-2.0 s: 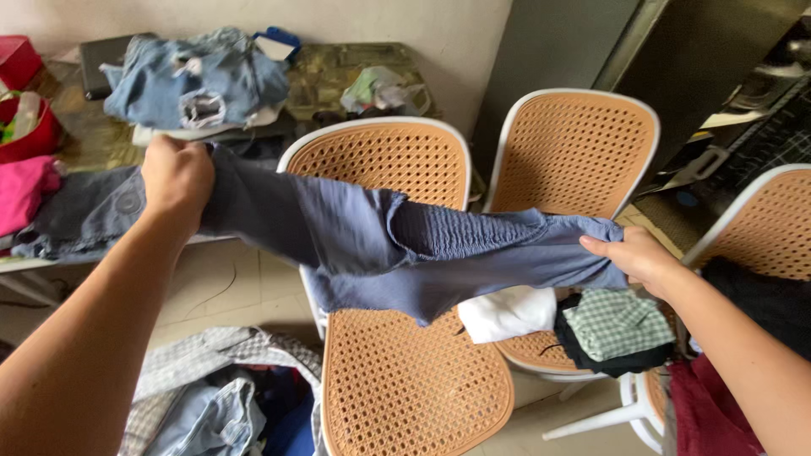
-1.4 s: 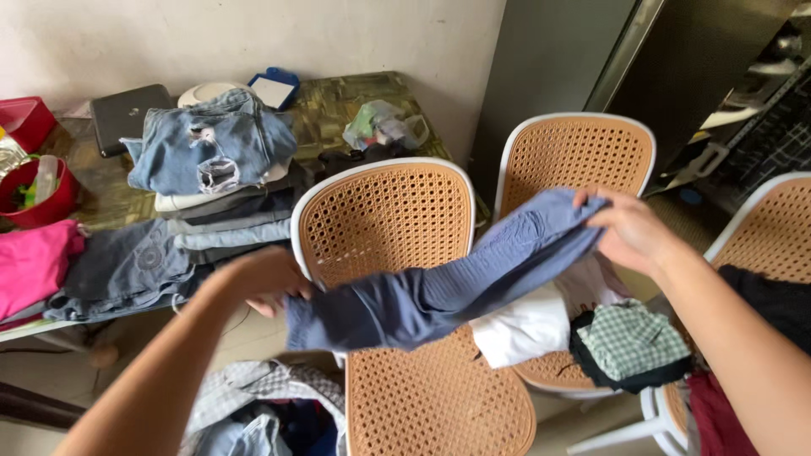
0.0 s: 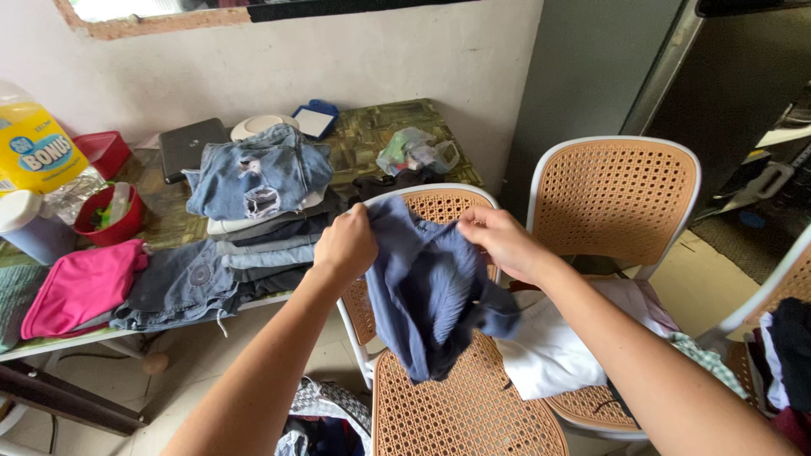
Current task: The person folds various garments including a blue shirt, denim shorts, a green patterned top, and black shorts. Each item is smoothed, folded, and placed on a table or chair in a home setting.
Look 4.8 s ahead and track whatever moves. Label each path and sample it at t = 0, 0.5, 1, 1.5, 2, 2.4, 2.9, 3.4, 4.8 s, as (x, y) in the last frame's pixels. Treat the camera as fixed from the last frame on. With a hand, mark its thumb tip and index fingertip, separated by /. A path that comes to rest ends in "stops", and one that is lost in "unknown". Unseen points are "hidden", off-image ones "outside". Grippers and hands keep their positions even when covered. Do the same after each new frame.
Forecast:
blue ribbed shirt: (428, 285) (464, 308) (425, 294) (439, 307) (446, 292) (447, 266) (458, 279) (396, 333) (450, 319)
left hand: (370, 233)/(363, 218) (417, 262)/(415, 262) (429, 189)/(453, 203) (423, 200)/(444, 217) (439, 295)/(435, 277) (435, 267)/(406, 224) (364, 277)/(388, 289) (375, 222)/(429, 230) (398, 259)/(404, 256)
right hand: (462, 226)/(459, 232) (451, 198)/(448, 201) (477, 230)/(462, 233) (449, 255)/(438, 256) (478, 208)/(471, 199) (488, 184)/(451, 209) (552, 178)/(548, 182) (497, 292)/(485, 290) (499, 242)/(482, 260)

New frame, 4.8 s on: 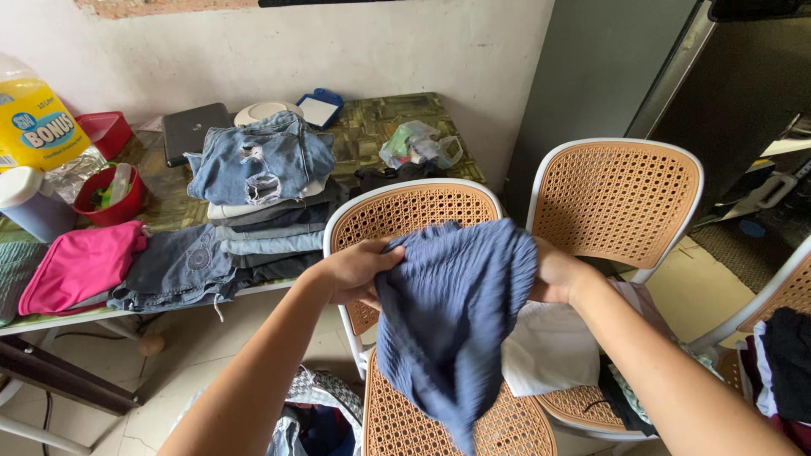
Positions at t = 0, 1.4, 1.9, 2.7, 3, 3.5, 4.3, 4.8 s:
blue ribbed shirt: (450, 310) (420, 306) (449, 302) (423, 297) (420, 290) (433, 287) (431, 297) (434, 283)
left hand: (402, 248)/(407, 246) (405, 195)/(458, 220) (432, 217)/(459, 238) (359, 241)/(360, 244) (368, 238)/(361, 239) (379, 277)/(374, 253) (422, 193)/(439, 201) (351, 206)/(357, 216)
right hand: (504, 237)/(485, 255) (488, 233)/(481, 231) (481, 246)/(466, 218) (510, 242)/(493, 220) (510, 233)/(515, 224) (530, 214)/(535, 200) (448, 336)/(463, 309) (529, 253)/(528, 241)

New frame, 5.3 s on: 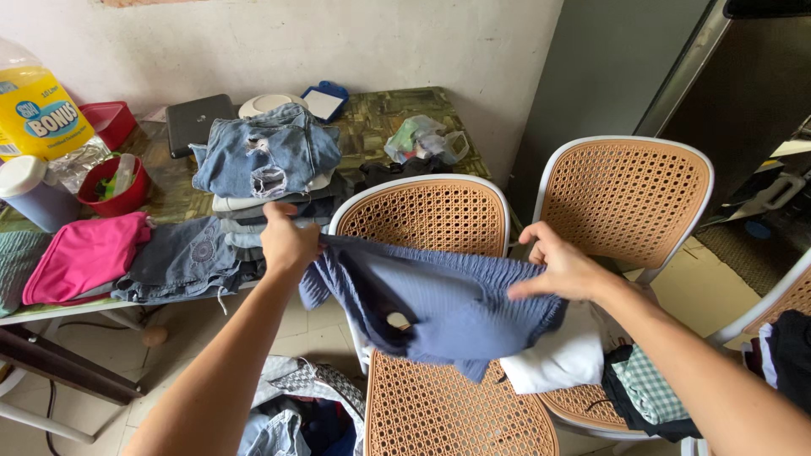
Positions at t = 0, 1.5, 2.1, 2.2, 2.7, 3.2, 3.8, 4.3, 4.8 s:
blue ribbed shirt: (437, 301) (450, 308) (436, 334) (432, 328) (446, 338) (415, 331) (439, 318) (449, 310) (450, 299)
left hand: (312, 225)/(295, 217) (312, 250)/(313, 246) (369, 269)/(388, 232) (385, 272)/(411, 240) (420, 294)/(441, 256) (403, 276)/(441, 251) (365, 278)/(402, 240) (375, 247)/(392, 235) (374, 252)/(392, 241)
right hand: (512, 295)/(527, 246) (510, 256)/(511, 259) (451, 320)/(431, 307) (440, 305)/(421, 284) (441, 299)/(447, 281) (468, 335)/(470, 317) (487, 293)/(483, 289) (485, 317)/(486, 265) (524, 289)/(513, 272)

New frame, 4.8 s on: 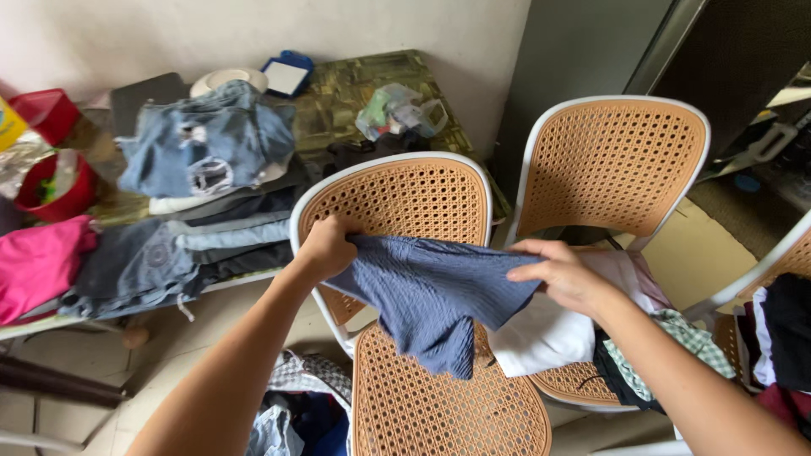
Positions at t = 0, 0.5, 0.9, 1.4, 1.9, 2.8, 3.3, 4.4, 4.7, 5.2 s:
blue ribbed shirt: (433, 291) (409, 368) (408, 388) (409, 402) (395, 387) (434, 370) (440, 369) (357, 106) (343, 46) (379, 156)
left hand: (348, 246)/(368, 232) (320, 419)/(337, 404) outside outside (333, 417)/(318, 405) (401, 367)/(388, 345) (410, 384)/(403, 390) (311, 131)/(337, 143) (302, 76)/(314, 81) (349, 180)/(353, 185)
right hand: (512, 276)/(501, 257) (452, 443)/(434, 433) (424, 445)/outside (398, 428)/(392, 425) (461, 363)/(482, 340) (465, 376)/(473, 344) (456, 422)/(467, 384) (458, 98)/(453, 115) (406, 41)/(395, 44) (416, 163)/(423, 139)

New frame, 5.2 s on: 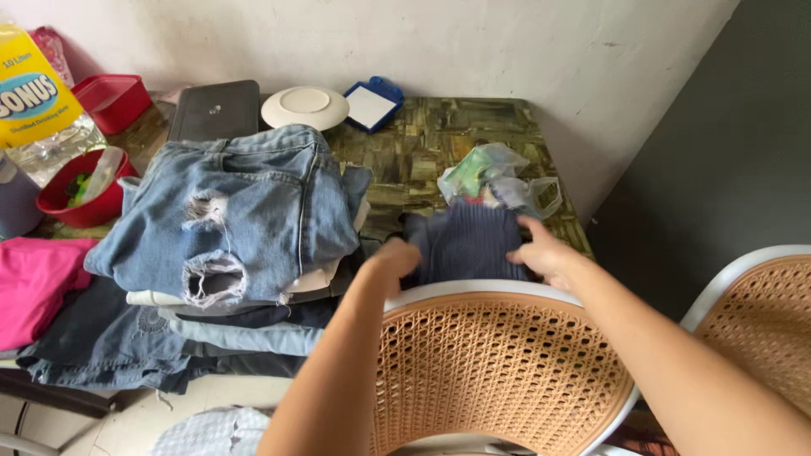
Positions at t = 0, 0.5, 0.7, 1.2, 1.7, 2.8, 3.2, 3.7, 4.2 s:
left hand: (412, 245)/(415, 250) (423, 244)/(419, 244) (348, 282)/(359, 264) outside outside outside outside outside/(63, 441) outside/(170, 428)
right hand: (507, 250)/(520, 217) (474, 209)/(471, 204) (382, 276)/(376, 277) outside outside outside outside outside outside

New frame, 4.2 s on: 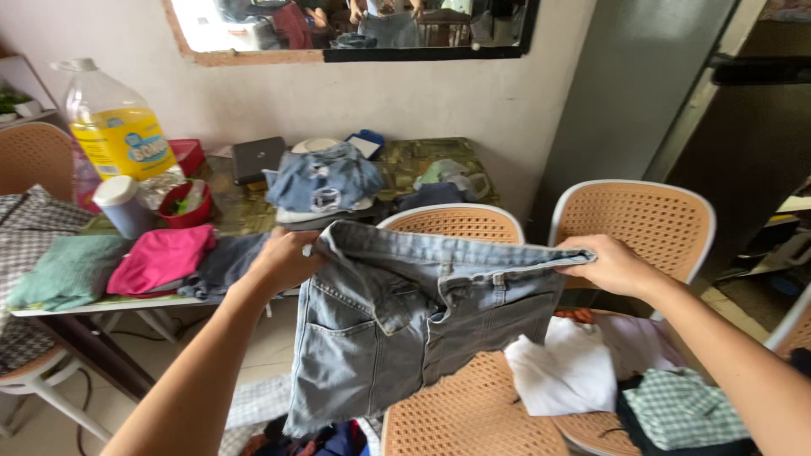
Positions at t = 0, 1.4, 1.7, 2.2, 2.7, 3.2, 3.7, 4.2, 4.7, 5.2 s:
light blue denim shorts: (418, 317) (459, 315) (509, 314) (482, 290) (487, 268) (463, 303) (478, 333) (460, 325) (483, 315) (421, 287)
left hand: (326, 261)/(325, 244) (476, 239)/(475, 234) (448, 284)/(430, 233) (391, 265)/(406, 292) (389, 218)/(397, 229) (372, 234)/(379, 250) (487, 241)/(493, 245) (469, 266)/(482, 247) (436, 279)/(419, 266) (374, 332)/(410, 342)
right hand: (561, 271)/(551, 261) (475, 253)/(477, 230) (489, 216)/(491, 215) (588, 134)/(563, 141) (607, 196)/(596, 212) (589, 234)/(582, 241) (493, 245)/(484, 255) (517, 270)/(517, 188) (498, 244)/(497, 243) (476, 182)/(469, 199)

